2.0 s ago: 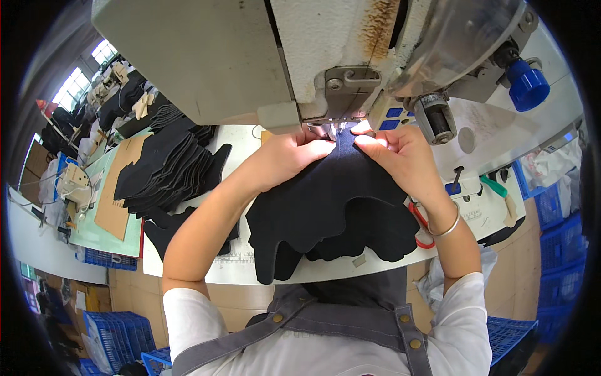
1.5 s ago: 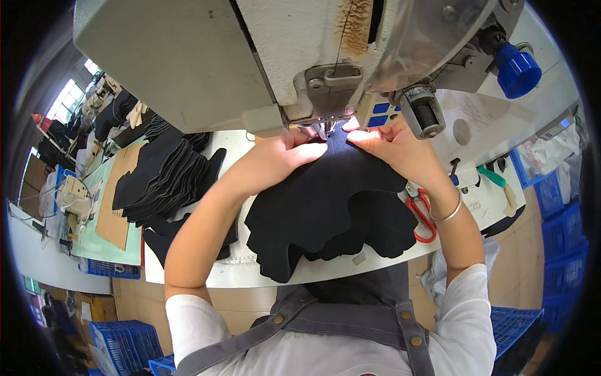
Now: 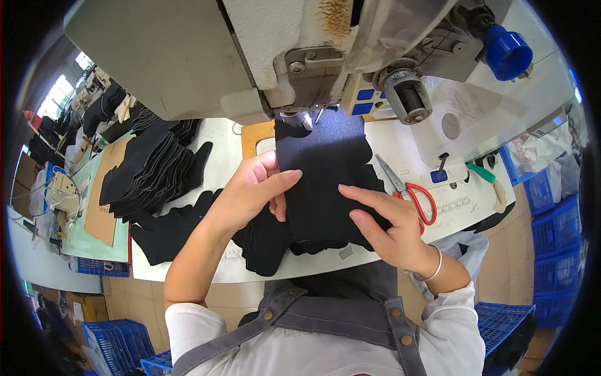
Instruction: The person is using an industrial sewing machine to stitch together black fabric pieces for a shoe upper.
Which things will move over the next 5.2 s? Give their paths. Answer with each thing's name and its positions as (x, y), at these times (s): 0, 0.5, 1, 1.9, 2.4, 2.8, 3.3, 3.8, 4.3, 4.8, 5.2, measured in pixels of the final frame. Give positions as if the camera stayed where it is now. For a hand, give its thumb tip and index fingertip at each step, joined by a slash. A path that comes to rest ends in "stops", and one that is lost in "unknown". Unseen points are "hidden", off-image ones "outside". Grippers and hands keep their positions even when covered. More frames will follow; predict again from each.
black fabric shoe upper piece: (324, 169) (322, 155) (335, 145) (334, 132) (328, 123) (329, 122) (329, 123) (328, 123) (153, 241) (153, 236) (153, 236)
black fabric shoe upper piece: (266, 241) (266, 241) (266, 241) (266, 241) (266, 241) (266, 241) (266, 241) (266, 241) (298, 219) (294, 215) (295, 186)
left hand: (300, 172)/(301, 176) (295, 145)/(301, 146) (294, 138)/(295, 142) (289, 131)/(296, 135) (291, 122)/(297, 137) (292, 118)/(301, 135) (293, 120)/(302, 136) (293, 115)/(300, 136) (186, 244)/(196, 252) (222, 203)/(231, 197) (311, 142)/(306, 151)
right hand: (354, 218)/(346, 188) (355, 185)/(345, 161) (359, 145)/(348, 131) (364, 101)/(367, 100) (343, 85)/(337, 76) (341, 81)/(342, 79) (349, 86)/(358, 91) (384, 148)/(386, 125) (370, 207)/(367, 159) (355, 196)/(347, 166) (344, 151)/(335, 135)

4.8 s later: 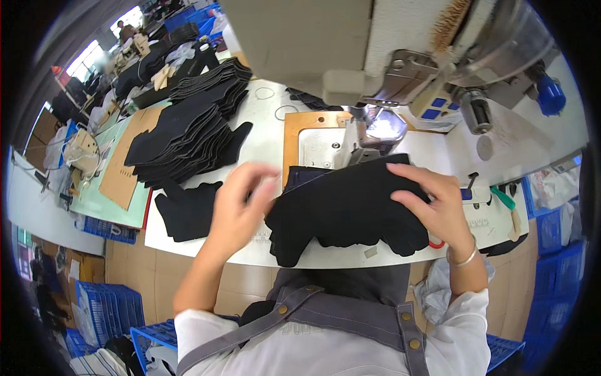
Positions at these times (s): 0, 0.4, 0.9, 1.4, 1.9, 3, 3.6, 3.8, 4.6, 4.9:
black fabric shoe upper piece: (346, 202) (345, 176) (351, 172) (351, 170) (353, 174) (378, 172) (379, 153) (380, 147) (390, 137) (389, 131)
left hand: (267, 181)/(276, 177) (364, 138)/(356, 146) (368, 132)/(364, 140) (362, 136)/(359, 139) (357, 149)/(360, 136) (352, 172)/(351, 176) (353, 148)/(356, 153) (352, 136)/(355, 139) (350, 124)/(353, 132) (349, 122)/(354, 128)
right hand: (398, 196)/(396, 166) (393, 152)/(387, 135) (393, 146)/(385, 132) (394, 144)/(389, 134) (410, 153)/(417, 134) (397, 228)/(392, 200) (407, 193)/(398, 170) (410, 175)/(399, 158) (424, 116)/(416, 113) (419, 103)/(414, 103)

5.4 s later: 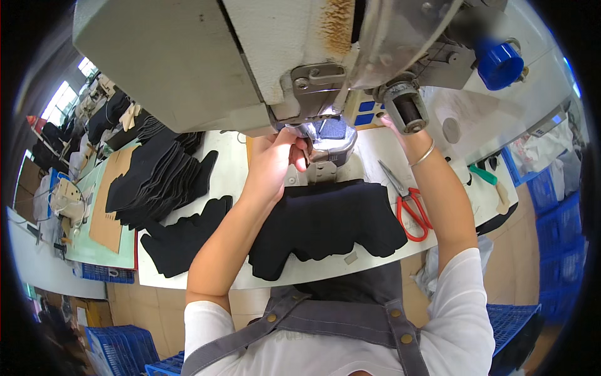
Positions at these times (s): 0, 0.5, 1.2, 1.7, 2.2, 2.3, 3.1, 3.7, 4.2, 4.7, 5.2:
black fabric shoe upper piece: (330, 129) (331, 130) (171, 179) (180, 241) stops
black fabric shoe upper piece: (326, 220) (326, 220) (307, 226) (299, 225) (301, 193) (301, 191) (305, 188) (300, 191) (311, 195) (327, 183) (323, 167)
left hand: (293, 125)/(302, 142) (296, 125)/(304, 139) (210, 178)/(224, 184) (226, 235)/(232, 240) (318, 146)/(314, 156) (315, 143)/(313, 153) (311, 144)/(313, 151) (301, 165)/(309, 150) (308, 151)/(313, 143) (307, 184)/(312, 189) (303, 160)/(310, 166)
right hand: (354, 77)/(350, 80) (379, 100)/(372, 102) (378, 214)/(384, 187) (372, 187)/(364, 164) (349, 149)/(342, 140) (347, 145)/(341, 138) (346, 145)/(353, 151) (361, 154)/(362, 137) (364, 211)/(361, 175) (364, 231)/(351, 203) (363, 200)/(351, 176)

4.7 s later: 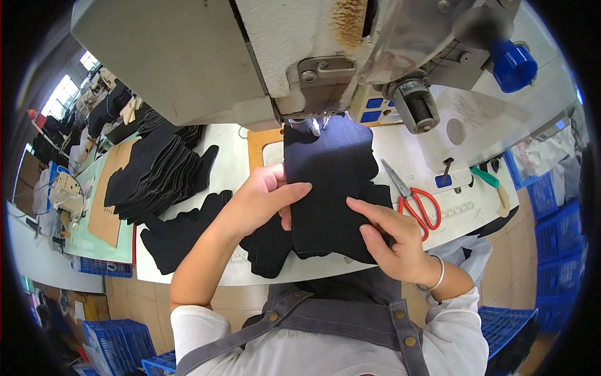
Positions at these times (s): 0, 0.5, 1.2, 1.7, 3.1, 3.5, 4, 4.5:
black fabric shoe upper piece: (330, 181) (327, 165) (339, 148) (338, 143) (338, 125) (147, 182) (175, 237) (175, 237)
black fabric shoe upper piece: (268, 247) (268, 247) (268, 247) (268, 247) (268, 247) (308, 218) (289, 226) (308, 191)
left hand: (310, 181)/(314, 186) (305, 157)/(313, 163) (303, 140)/(307, 140) (301, 137)/(306, 141) (300, 118)/(308, 133) (193, 183)/(220, 202) (214, 239)/(223, 252) (319, 142)/(315, 153)
right hand: (366, 231)/(354, 202) (366, 200)/(355, 174) (374, 134)/(370, 129) (376, 113)/(371, 106) (382, 149)/(383, 131) (382, 215)/(389, 186) (388, 185)/(384, 164) (355, 146)/(351, 133)

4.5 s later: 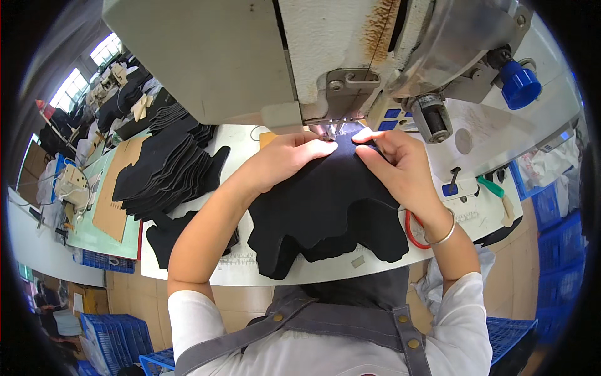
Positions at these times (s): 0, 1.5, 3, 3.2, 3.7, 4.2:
black fabric shoe upper piece: (321, 193) (315, 193) (342, 167) (340, 161) (352, 153) (353, 150)
left hand: (332, 146)/(328, 157) (320, 168)/(325, 154) (318, 164)/(322, 171) (315, 151)/(320, 155) (315, 141)/(318, 150) (315, 142)/(317, 151)
right hand: (366, 151)/(363, 139) (372, 156)/(375, 140) (376, 210)/(365, 181) (376, 196)/(364, 169) (386, 146)/(373, 138) (387, 126)/(382, 121)

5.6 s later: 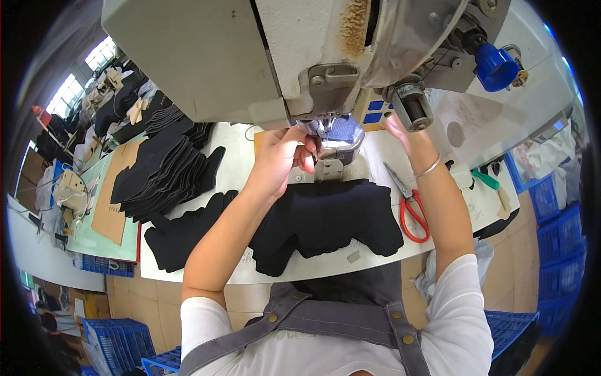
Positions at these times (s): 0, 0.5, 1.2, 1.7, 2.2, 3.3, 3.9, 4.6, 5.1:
black fabric shoe upper piece: (340, 129) (333, 131) (167, 234) stops
black fabric shoe upper piece: (325, 216) (325, 216) (305, 200) (305, 186) (310, 185) (307, 189) (329, 189) (332, 169) (332, 156)
left hand: (303, 122)/(310, 144) (300, 119)/(307, 138) (231, 223)/(235, 229) (327, 143)/(320, 147) (318, 144)/(320, 150) (314, 156)/(320, 144) (316, 148)/(324, 145) (309, 168)/(306, 179) (305, 145)/(310, 151)
right hand: (374, 95)/(370, 93) (376, 224)/(384, 187) (371, 163)/(368, 138) (352, 148)/(354, 148) (352, 146)/(346, 135) (374, 171)/(371, 149) (349, 250)/(349, 201) (366, 213)/(357, 178) (369, 173)/(358, 148)

